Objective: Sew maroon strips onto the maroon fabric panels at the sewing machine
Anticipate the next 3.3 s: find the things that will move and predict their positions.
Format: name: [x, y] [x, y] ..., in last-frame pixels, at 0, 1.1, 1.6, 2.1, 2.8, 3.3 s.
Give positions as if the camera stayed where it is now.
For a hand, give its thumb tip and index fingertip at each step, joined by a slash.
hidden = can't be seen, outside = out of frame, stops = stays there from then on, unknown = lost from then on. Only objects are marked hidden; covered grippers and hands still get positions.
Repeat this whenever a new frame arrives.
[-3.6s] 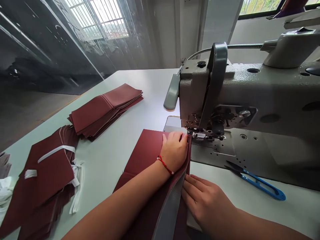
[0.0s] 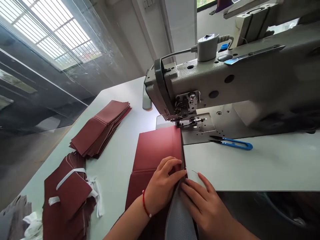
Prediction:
maroon fabric panel with gray lining: [156, 173] [160, 168] [160, 169] [160, 170] [157, 171] [159, 159]
left hand: [179, 174]/[188, 173] [179, 175]/[186, 168] [180, 176]/[186, 169] [181, 175]/[187, 170] [179, 170]/[180, 159] [179, 156]/[178, 147]
right hand: [192, 202]/[180, 195] [196, 197]/[186, 197] unknown

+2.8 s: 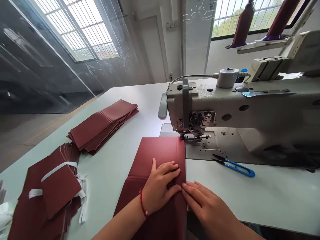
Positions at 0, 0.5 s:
maroon fabric panel with gray lining: [156, 180] [160, 167]
left hand: [179, 183]/[182, 171] [180, 169]/[181, 158]
right hand: [193, 201]/[180, 189] [193, 179]/[180, 172]

